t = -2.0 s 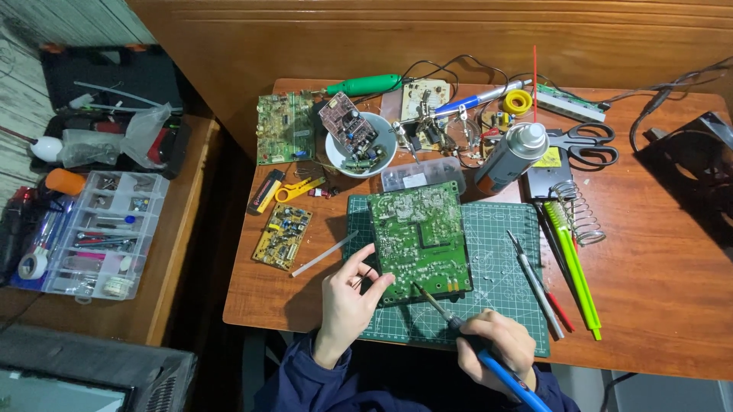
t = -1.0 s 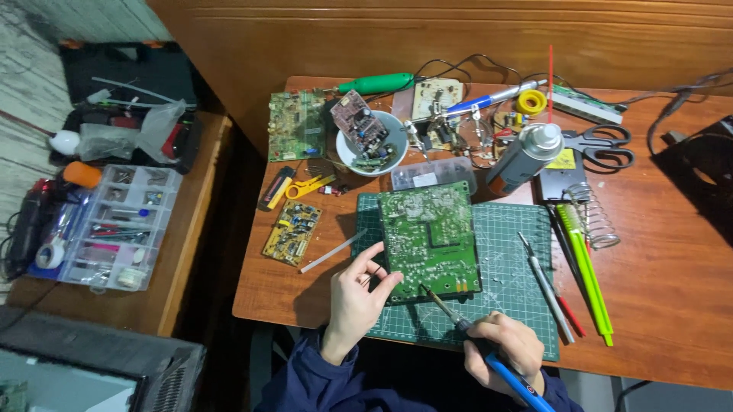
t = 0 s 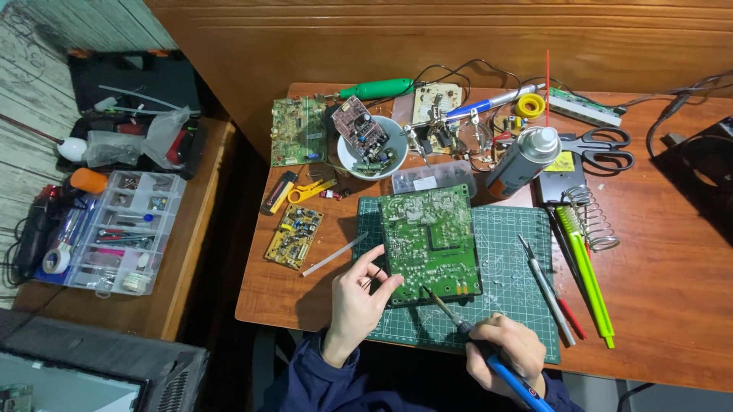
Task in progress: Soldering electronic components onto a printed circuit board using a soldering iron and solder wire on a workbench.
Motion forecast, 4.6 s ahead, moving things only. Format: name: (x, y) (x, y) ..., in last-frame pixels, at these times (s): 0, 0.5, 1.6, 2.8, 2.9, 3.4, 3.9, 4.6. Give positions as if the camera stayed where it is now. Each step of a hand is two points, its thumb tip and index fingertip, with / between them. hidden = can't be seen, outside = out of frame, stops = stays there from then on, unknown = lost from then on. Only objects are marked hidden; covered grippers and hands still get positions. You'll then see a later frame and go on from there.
blue soldering iron: (491, 357) (491, 358) (507, 344) (498, 351) (498, 346) (494, 347) stops
thin dark tweezers: (372, 277) (372, 278) (370, 277) (377, 280) (377, 279) (383, 280) (386, 284) (391, 286)
left hand: (399, 278)/(383, 245) (400, 278)/(384, 246) (401, 280)/(384, 246) (401, 289)/(388, 246) (401, 287)/(390, 248) (401, 288)/(391, 259) stops
right hand: (468, 340)/(472, 333) (468, 340)/(472, 335) (482, 339)/(489, 323) (474, 335)/(484, 328) (473, 331)/(483, 322) (471, 347)/(478, 323) (473, 339)/(478, 330) (472, 337)/(476, 329)

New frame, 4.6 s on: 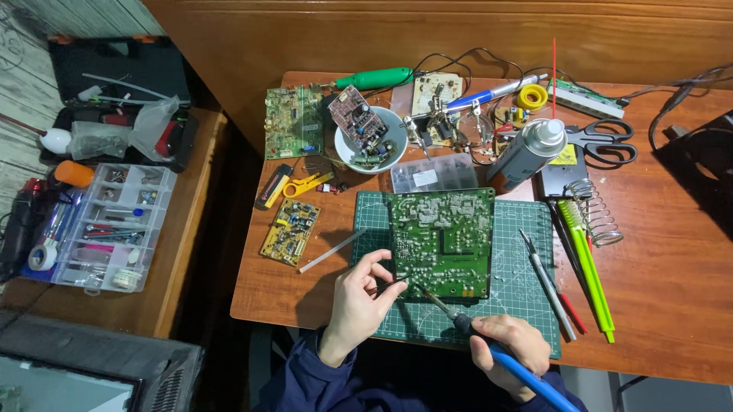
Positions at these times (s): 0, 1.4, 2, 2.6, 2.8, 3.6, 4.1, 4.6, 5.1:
large green circuit board: (442, 244) (440, 241) (424, 224) stops
blue soldering iron: (493, 349) (495, 354) (499, 324) (498, 338) (492, 342) (487, 344) (485, 346) (485, 346) (477, 345)
right hand: (473, 335)/(477, 326) (478, 336)/(477, 332) (469, 312)/(482, 293) (477, 327)/(481, 311) (473, 332)/(474, 316) (466, 331)/(468, 318) (466, 331)/(466, 321) (465, 328)/(465, 318) (455, 330)/(458, 322)

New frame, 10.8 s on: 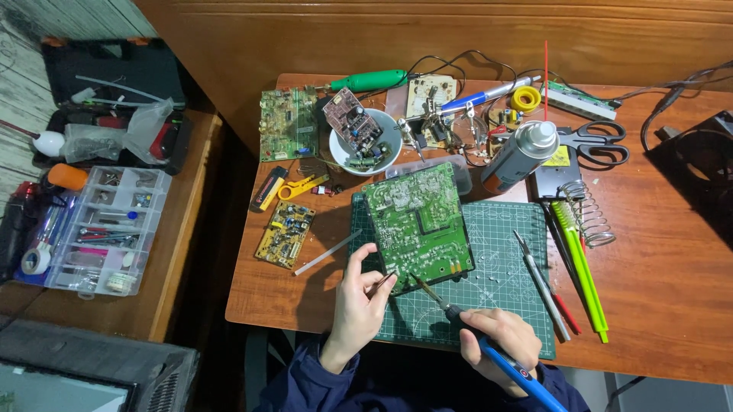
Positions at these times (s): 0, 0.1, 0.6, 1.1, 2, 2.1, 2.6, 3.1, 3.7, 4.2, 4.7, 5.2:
blue soldering iron: (482, 343) (480, 341) (487, 342) (484, 348) (479, 354) (475, 352) (476, 353) (480, 354) (486, 347) (493, 336) (498, 331) (491, 339)
right hand: (462, 329)/(464, 316) (459, 328)/(461, 316) (469, 329)/(468, 316) (466, 332)/(465, 325) (454, 338)/(456, 329) (454, 333)/(451, 329) (451, 339)/(451, 332) (457, 352)/(457, 332) (466, 329)/(465, 320) (472, 319)/(473, 316) (478, 313)/(476, 310) (471, 321)/(472, 317)

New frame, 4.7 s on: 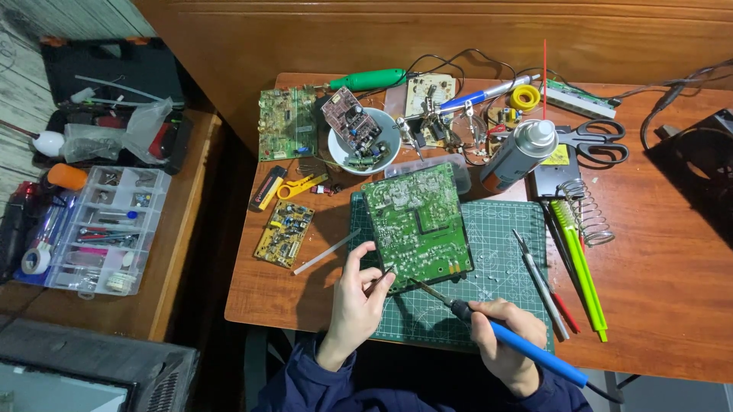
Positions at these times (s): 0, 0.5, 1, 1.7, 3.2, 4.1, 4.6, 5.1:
blue soldering iron: (496, 330) (489, 338) (488, 344) (479, 345) stops
right hand: (476, 311)/(474, 309) (469, 320)/(470, 316) (470, 325)/(468, 318) (460, 329)/(462, 323) stops

